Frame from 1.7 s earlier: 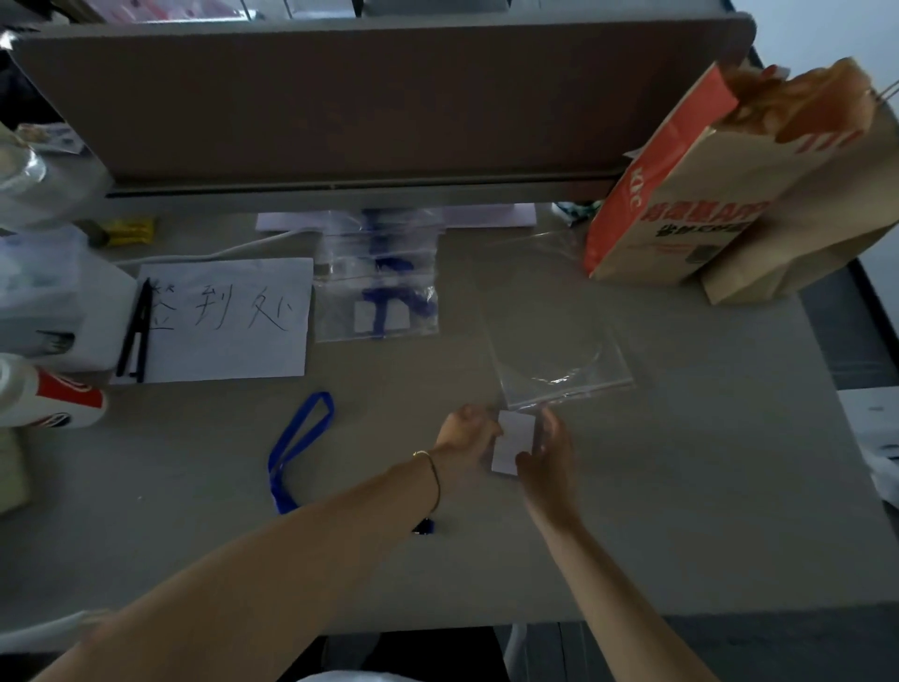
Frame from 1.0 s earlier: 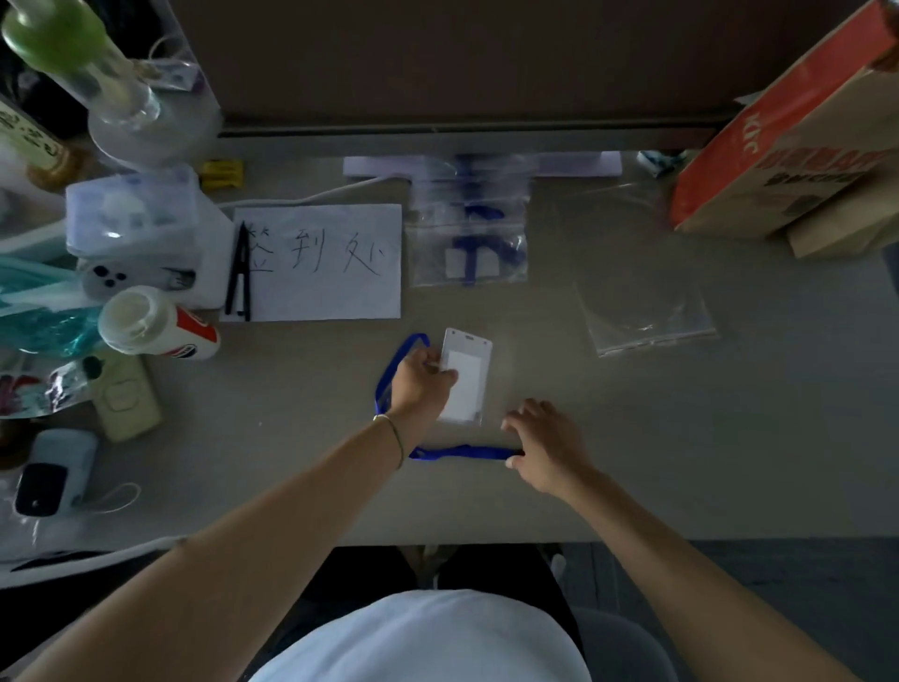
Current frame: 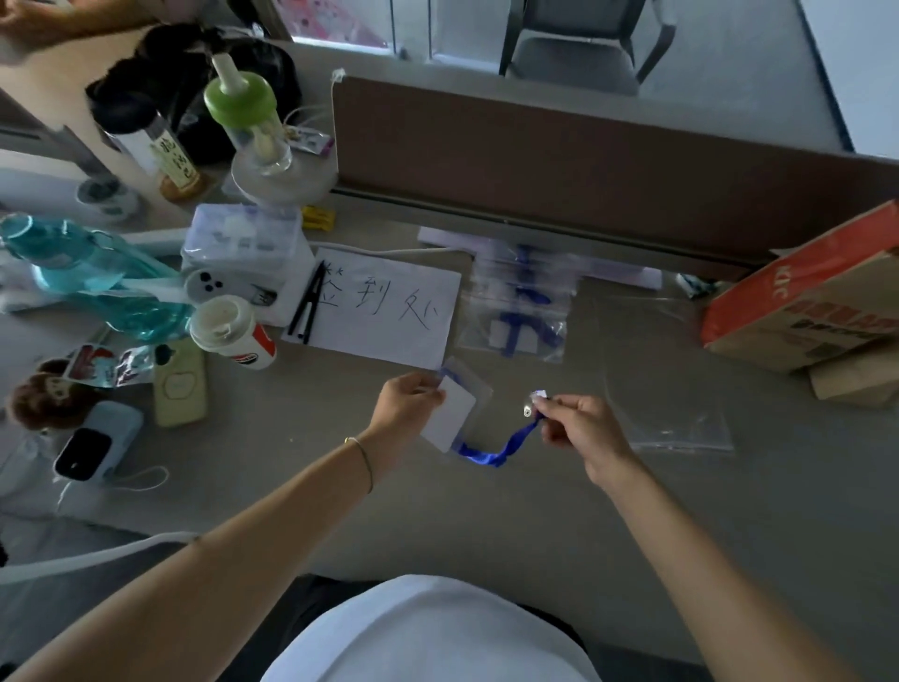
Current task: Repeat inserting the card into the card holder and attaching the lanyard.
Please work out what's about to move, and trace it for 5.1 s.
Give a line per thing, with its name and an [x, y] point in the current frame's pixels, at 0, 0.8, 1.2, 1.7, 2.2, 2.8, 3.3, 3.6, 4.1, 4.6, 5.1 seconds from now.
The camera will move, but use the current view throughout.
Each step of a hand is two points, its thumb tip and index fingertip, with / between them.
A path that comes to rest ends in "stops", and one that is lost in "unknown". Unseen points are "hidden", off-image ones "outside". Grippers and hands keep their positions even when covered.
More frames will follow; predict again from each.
clear card holder with white card: [452, 409] [488, 393] [485, 379] [494, 319] [530, 284] [510, 299] [525, 328] [508, 390] [497, 411] [503, 348] [510, 405]
blue lanyard: [494, 456] [532, 417] [518, 409] [506, 362] [540, 309] [527, 325] [534, 361] [530, 377] [520, 376] [520, 378] [515, 396]
left hand: [439, 397]/[446, 387] [476, 406]/[497, 398] [481, 376]/[495, 369] [488, 320]/[495, 312] [525, 286]/[518, 279] [495, 286]/[495, 291] [513, 313]/[513, 306] [514, 371]/[518, 368] [497, 367]/[502, 366] [488, 335]/[486, 336] [505, 384]/[511, 384]
right hand: [533, 400]/[530, 419] [514, 379]/[507, 392] [501, 374]/[494, 388] [509, 407]/[500, 395] [551, 283]/[513, 298] [523, 354]/[523, 387] [535, 388]/[539, 414] [547, 384]/[555, 414] [540, 369]/[551, 399] [512, 393]/[520, 423] [534, 424]/[546, 439]

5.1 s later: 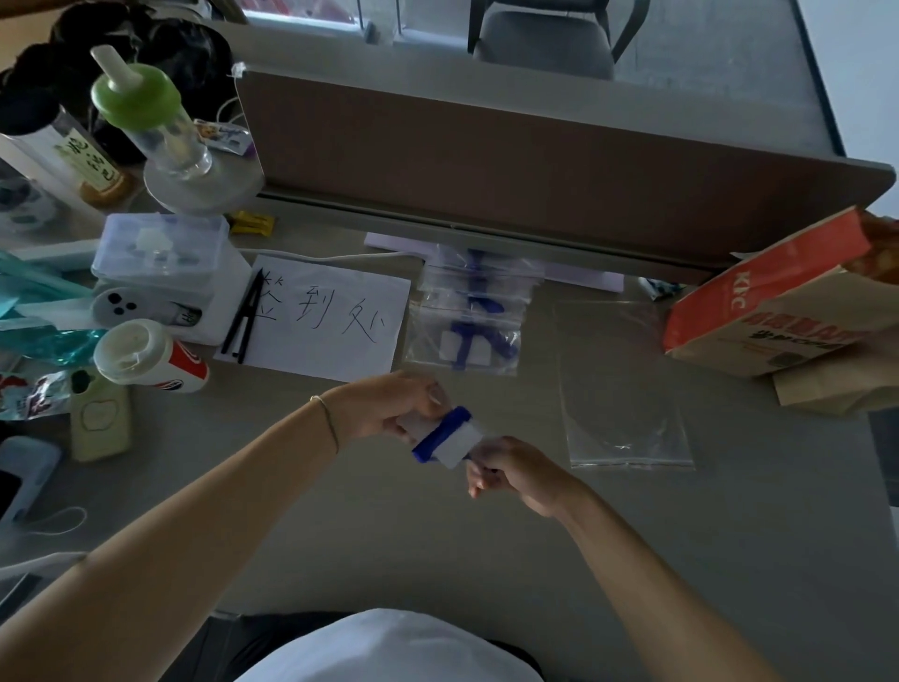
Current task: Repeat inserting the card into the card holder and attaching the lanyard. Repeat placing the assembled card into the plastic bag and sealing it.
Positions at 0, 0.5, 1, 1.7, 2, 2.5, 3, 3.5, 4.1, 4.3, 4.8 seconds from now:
clear card holder with white card: [445, 436] [456, 461] [544, 435] [664, 547] [646, 561] [635, 540] [635, 529] [642, 496] [596, 424] [591, 410] [612, 408]
blue lanyard: [442, 433] [454, 448] [533, 439] [652, 529] [629, 540] [616, 519] [616, 510] [627, 478] [589, 421] [585, 408] [620, 406]
clear zip bag: [621, 385] [621, 385] [621, 385] [621, 385] [621, 393] [619, 397] [624, 391] [620, 405] [589, 403] [593, 397] [618, 385]
left hand: [441, 414]/[447, 413] [446, 419]/[461, 420] [521, 424]/[521, 427] [599, 480]/[603, 443] [583, 450]/[583, 454] [584, 473]/[583, 446] [579, 444]/[581, 449] [563, 455]/[571, 462] [525, 449]/[537, 450] [507, 423]/[519, 420] [551, 341]/[559, 340]
right hand: [473, 456]/[482, 475] [479, 442]/[483, 452] [532, 424]/[499, 468] [653, 526]/[666, 526] [635, 536]/[649, 537] [618, 514]/[631, 511] [619, 504]/[632, 503] [624, 469]/[636, 485] [640, 469]/[647, 450] [635, 450]/[631, 448] [703, 411]/[691, 395]

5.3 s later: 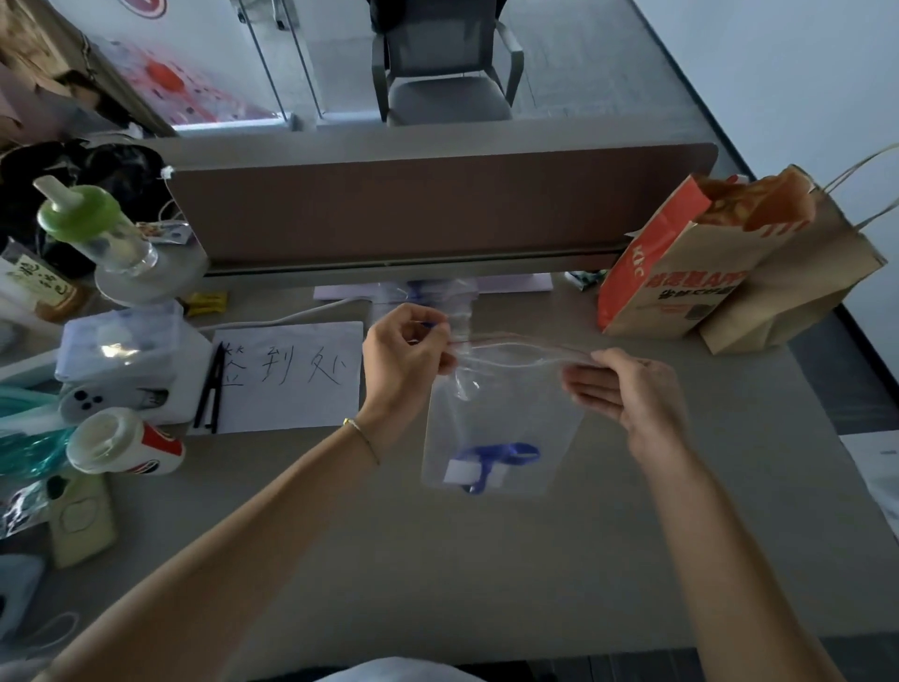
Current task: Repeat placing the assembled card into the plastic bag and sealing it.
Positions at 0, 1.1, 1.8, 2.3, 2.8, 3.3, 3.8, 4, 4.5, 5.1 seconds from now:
clear card holder with white card: [475, 472] [482, 434] [482, 434] [482, 434] [482, 434] [479, 459] [468, 451] stops
blue lanyard: [490, 461] [487, 401] [487, 401] [487, 401] [487, 401] [482, 427] [465, 415] stops
clear zip bag: [503, 419] [497, 394] [497, 394] [497, 394] [496, 400] [489, 403] [468, 390] stops
left hand: [441, 326]/[443, 326] [479, 448]/[484, 421] [493, 427]/[493, 396] [475, 382]/[483, 353] [463, 353]/[474, 355] [479, 381]/[488, 365] [455, 377]/[466, 356] [450, 377]/[455, 355] [433, 377]/[443, 359] [438, 372]/[441, 372]
right hand: [593, 358]/[572, 365] [495, 456]/[509, 426] [511, 432]/[516, 397] [508, 410]/[515, 377] [504, 409]/[517, 375] [495, 391]/[488, 377] [468, 379]/[465, 378] [461, 379]/[458, 378] [464, 378]/[463, 377] [460, 379]/[464, 374]

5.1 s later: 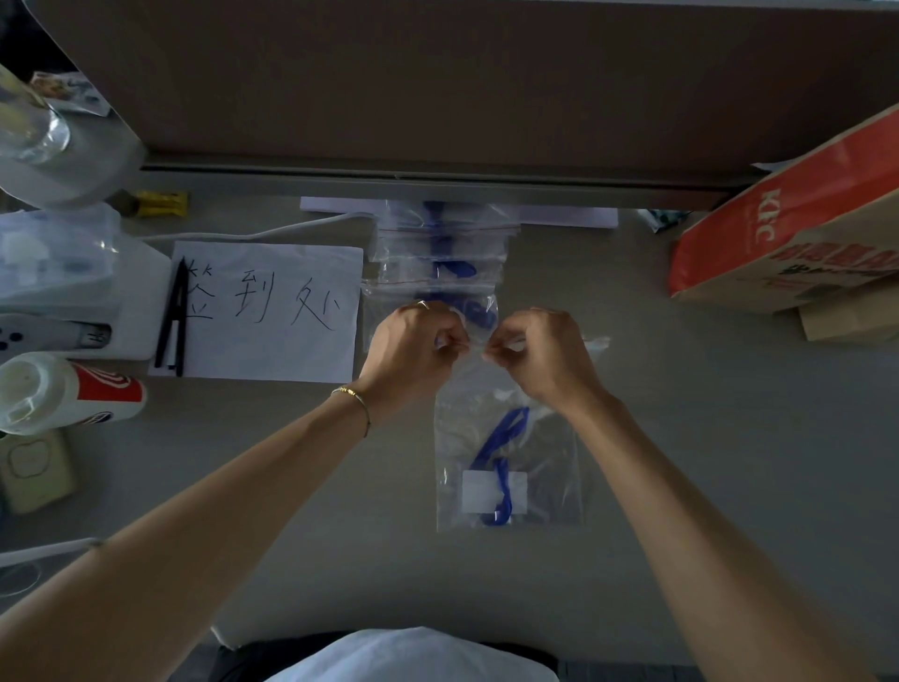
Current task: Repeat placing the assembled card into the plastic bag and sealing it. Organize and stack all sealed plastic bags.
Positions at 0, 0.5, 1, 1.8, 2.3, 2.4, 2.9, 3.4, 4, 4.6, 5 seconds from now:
clear card holder with white card: [494, 492] [492, 490] [483, 486] [459, 477] [456, 513] [457, 525] [415, 567] [387, 535] [339, 469] [306, 365] [340, 298]
blue lanyard: [499, 464] [495, 462] [486, 457] [465, 447] [467, 463] [468, 472] [436, 506] [418, 488] [402, 432] [399, 365] [411, 322]
clear zip bag: [508, 437] [501, 431] [485, 426] [463, 407] [449, 418] [452, 427] [432, 458] [418, 452] [403, 429] [403, 360] [416, 320]
left hand: [456, 348]/[460, 350] [438, 347]/[438, 347] [418, 344]/[416, 343] [395, 326]/[405, 300] [469, 524]/[477, 441] [462, 518]/[471, 443] [409, 490]/[431, 475] [414, 512]/[415, 446] [364, 425]/[355, 399] [380, 349]/[373, 351] [388, 328]/[377, 296]
right hand: [484, 357]/[490, 352] [504, 345]/[510, 341] [530, 339]/[533, 341] [537, 323]/[532, 288] [523, 481]/[490, 450] [518, 496]/[488, 453] [495, 490]/[470, 459] [480, 491]/[452, 451] [477, 423]/[485, 384] [468, 364]/[476, 365] [465, 324]/[481, 302]

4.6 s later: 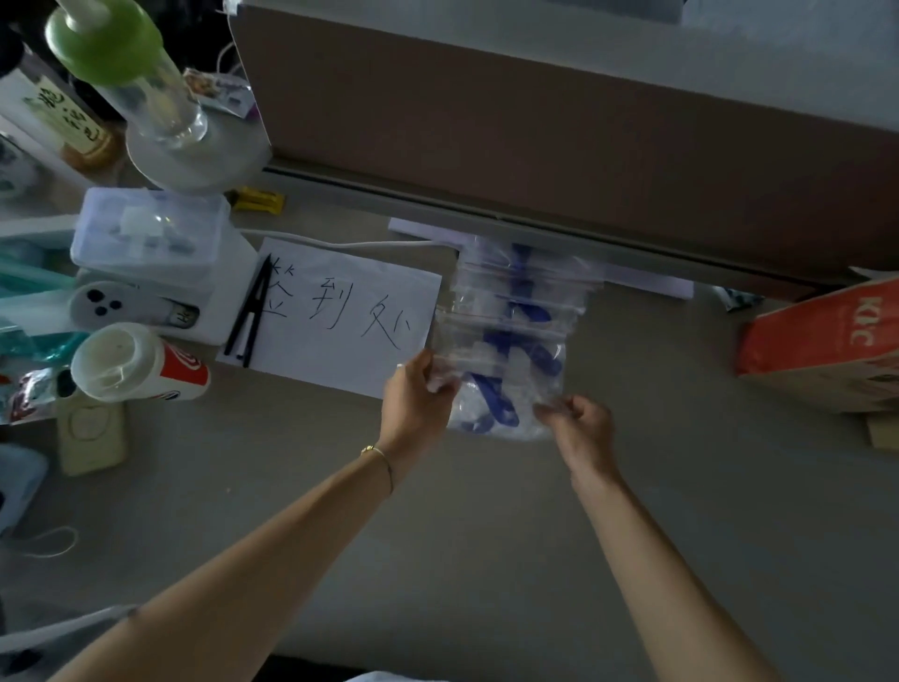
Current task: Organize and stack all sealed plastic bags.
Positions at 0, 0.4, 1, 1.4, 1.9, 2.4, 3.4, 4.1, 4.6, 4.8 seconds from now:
clear card holder with white card: [485, 405] [504, 336] [492, 322] [492, 322] [492, 322] hidden hidden hidden hidden hidden
blue lanyard: [492, 402] [500, 361] [488, 376] [488, 376] [488, 376] hidden hidden hidden hidden hidden
clear zip bag: [497, 398] [506, 359] [489, 381] [489, 381] [489, 381] hidden hidden hidden hidden hidden
stack of bagged badges: [524, 285] [524, 285] [520, 288] [520, 302] [523, 311] [485, 411] [470, 443] [463, 451] [351, 326] [338, 296]
left hand: [453, 378]/[447, 379] [459, 357]/[454, 325] [468, 281]/[449, 249] [486, 280]/[479, 264] [488, 283]/[485, 265] [440, 386]/[441, 372] [456, 431]/[459, 447] [457, 438]/[446, 431] [335, 318]/[323, 311] [324, 280]/[312, 274]
right hand: [534, 408]/[545, 412] [534, 367]/[552, 349] [570, 277]/[588, 271] [562, 301]/[569, 297] [549, 296]/[568, 290] [514, 424]/[535, 410] [468, 408]/[471, 419] [461, 464]/[470, 426] [353, 324]/[358, 309] [339, 298]/[349, 283]

